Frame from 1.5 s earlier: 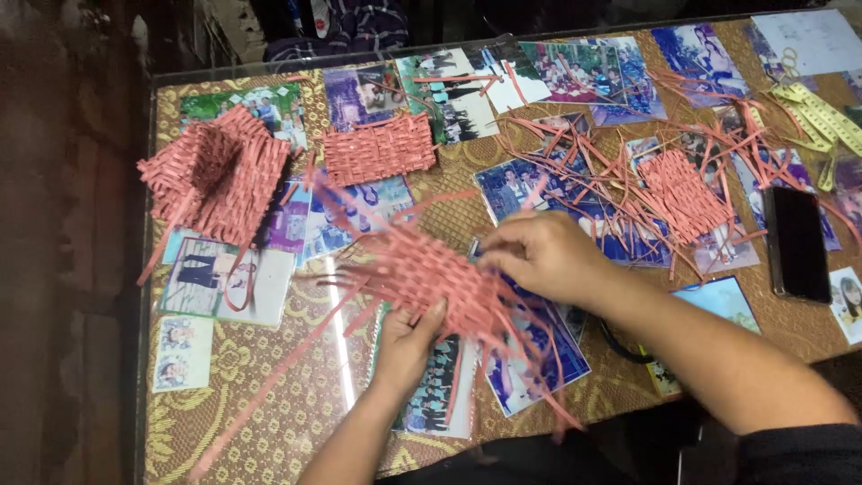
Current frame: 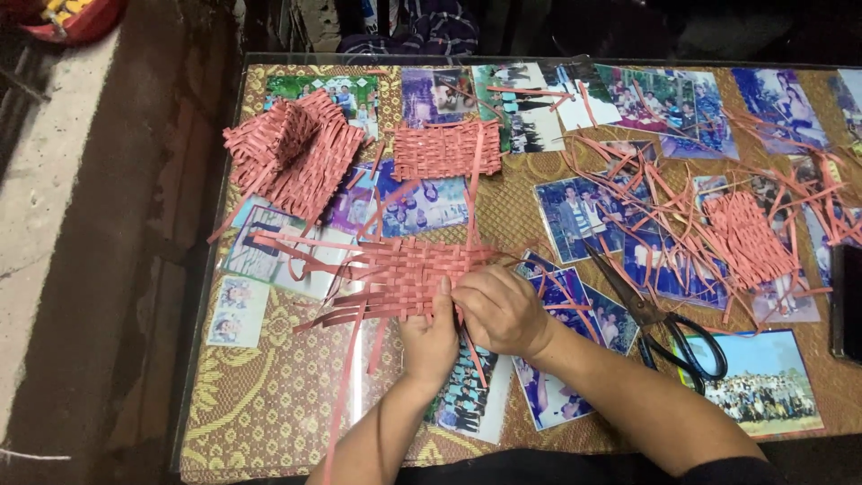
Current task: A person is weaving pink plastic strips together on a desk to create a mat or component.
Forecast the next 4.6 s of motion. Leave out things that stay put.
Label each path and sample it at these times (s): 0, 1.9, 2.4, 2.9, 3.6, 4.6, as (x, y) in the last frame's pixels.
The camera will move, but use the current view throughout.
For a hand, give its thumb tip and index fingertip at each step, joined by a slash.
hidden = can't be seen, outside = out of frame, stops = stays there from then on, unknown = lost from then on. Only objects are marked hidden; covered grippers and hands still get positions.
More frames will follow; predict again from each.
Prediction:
unfinished pink woven mat with loose strip ends: (408, 278) (374, 247) (468, 267) (534, 267) (483, 302) (481, 290)
left hand: (448, 272)/(449, 259) (402, 263)/(409, 295) (460, 275)/(440, 251) (434, 266)/(431, 250) (466, 294)/(456, 318) (454, 280)/(462, 290)
right hand: (456, 296)/(449, 296) (433, 409)/(428, 400) (507, 266)/(497, 263) (560, 271)/(563, 268) (508, 297)/(502, 298) (525, 278)/(516, 280)

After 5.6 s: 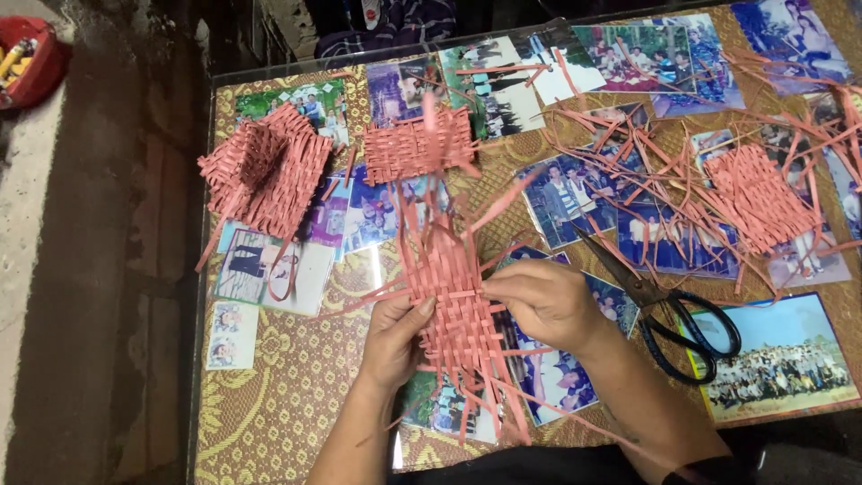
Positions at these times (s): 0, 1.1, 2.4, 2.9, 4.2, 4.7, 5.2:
unfinished pink woven mat with loose strip ends: (454, 304) (463, 323) (469, 317) (469, 317) (473, 299) (473, 301) (469, 288)
left hand: (427, 302)/(437, 307) (432, 312)/(443, 315) (439, 326)/(443, 350) (434, 326)/(429, 357) (452, 311)/(460, 309) (450, 311)/(457, 313) (449, 296)/(457, 285)
right hand: (490, 287)/(480, 293) (495, 313)/(494, 309) (492, 301)/(497, 288) (483, 302)/(495, 287) (505, 280)/(496, 279) (496, 275)/(492, 280) (508, 259)/(509, 254)

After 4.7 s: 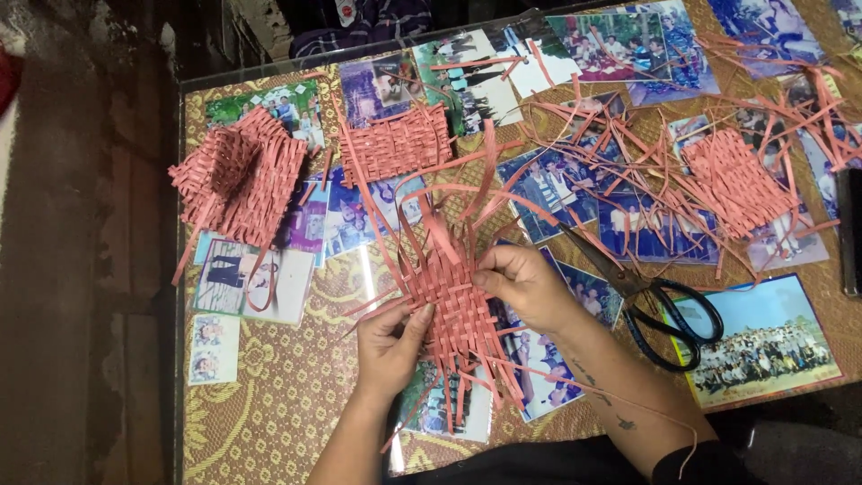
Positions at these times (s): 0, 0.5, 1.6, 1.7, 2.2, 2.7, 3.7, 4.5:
unfinished pink woven mat with loose strip ends: (453, 302) (447, 289) (446, 302) (444, 303) (455, 318) (463, 328) (449, 324) (418, 295)
left hand: (430, 313)/(437, 315) (427, 299)/(434, 288) (416, 300)/(430, 300) (420, 301)/(434, 303) (433, 315)/(443, 323) (440, 325)/(441, 341) (423, 304)/(424, 331) (375, 275)/(393, 285)
right hand: (474, 274)/(471, 279) (484, 259)/(484, 253) (423, 310)/(424, 308) (425, 311)/(427, 306) (434, 318)/(433, 319) (445, 319)/(450, 325) (442, 320)/(444, 312) (485, 250)/(489, 259)

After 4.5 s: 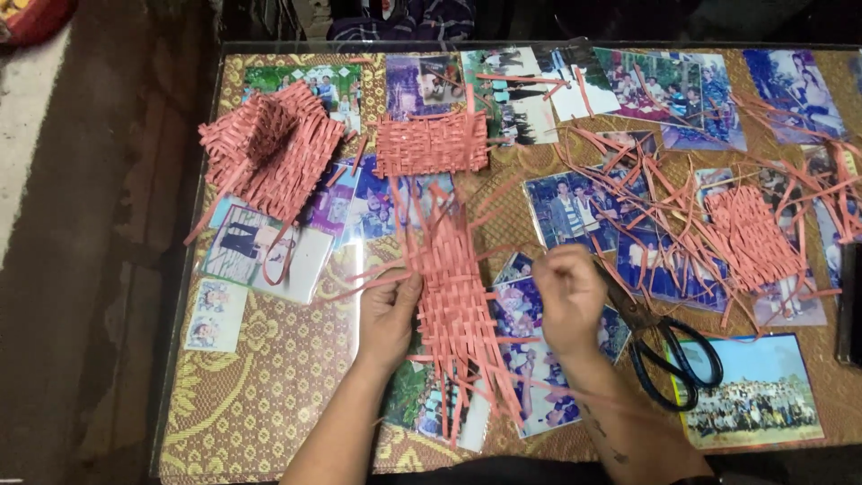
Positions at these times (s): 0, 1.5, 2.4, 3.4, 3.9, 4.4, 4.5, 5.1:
unfinished pink woven mat with loose strip ends: (453, 294) (479, 302) (482, 292) (449, 284) stops
left hand: (416, 267)/(431, 280) (470, 296)/(462, 317) (508, 404)/(508, 354) (447, 282)/(431, 271) (446, 268)/(431, 262) (445, 273)/(429, 266) (443, 274)/(429, 267) (445, 279)/(438, 267)
right hand: (528, 260)/(529, 270) (488, 282)/(494, 294) (532, 371)/(531, 308) (452, 278)/(450, 257) (449, 271)/(452, 256) (449, 275)/(456, 250) (449, 275)/(457, 250) (449, 277)/(455, 260)

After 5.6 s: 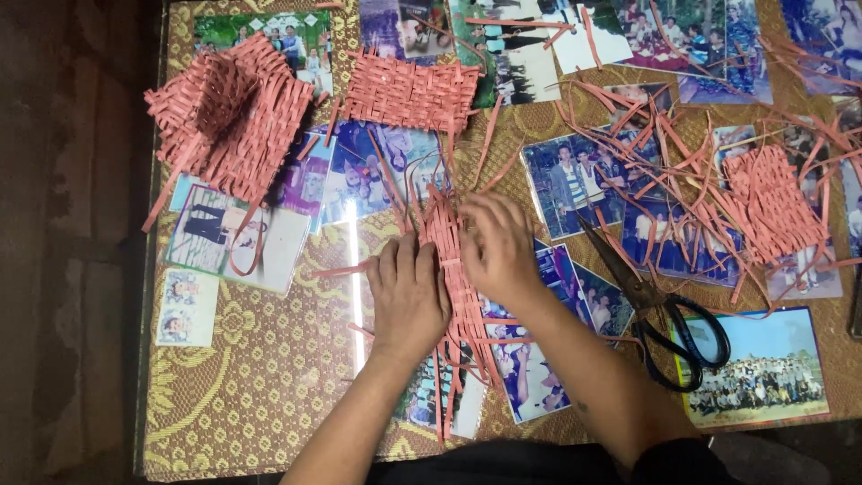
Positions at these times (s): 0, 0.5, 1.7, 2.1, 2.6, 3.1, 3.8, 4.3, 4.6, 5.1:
left hand: (441, 271)/(430, 249) (447, 269)/(431, 244) (452, 272)/(428, 242) (453, 275)/(427, 244) (453, 276)/(429, 252) (422, 267)/(418, 252) (433, 273)/(413, 261) (440, 279)/(425, 262) (444, 281)/(437, 258) (443, 280)/(422, 257)
right hand: (461, 233)/(456, 218) (483, 220)/(482, 213) (475, 231)/(471, 231) (476, 245)/(473, 247) (479, 250)/(479, 252) (440, 266)/(446, 244) (437, 268)/(446, 254) (477, 258)/(476, 251) (467, 275)/(464, 249) (457, 270)/(456, 251)

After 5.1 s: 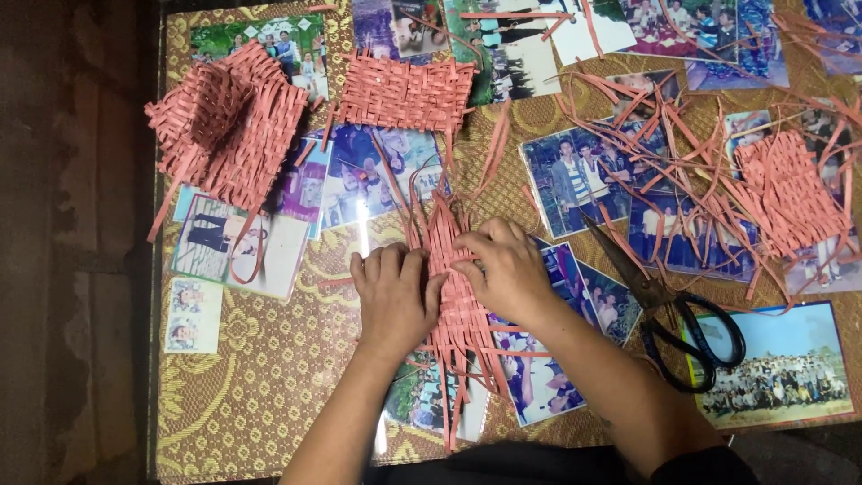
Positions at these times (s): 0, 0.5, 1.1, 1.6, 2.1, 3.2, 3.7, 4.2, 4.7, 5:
unfinished pink woven mat with loose strip ends: (453, 286) (452, 287) (453, 285) (452, 294) (462, 304) (441, 320) (445, 321) (445, 319) (444, 320) (453, 331)
left hand: (444, 277)/(423, 254) (443, 276)/(423, 256) (439, 276)/(419, 263) (436, 303)/(414, 294) (436, 305)/(433, 275) (449, 309)/(447, 294) (450, 309)/(450, 295) (444, 314)/(445, 298) (444, 323)/(444, 304) (451, 336)/(457, 322)
right hand: (458, 266)/(457, 247) (457, 266)/(458, 252) (503, 245)/(509, 237) (502, 270)/(499, 260) (511, 267)/(505, 263) (502, 319)/(494, 305) (505, 308)/(497, 306) (529, 274)/(509, 259) (523, 261)/(508, 252) (510, 267)/(501, 244)

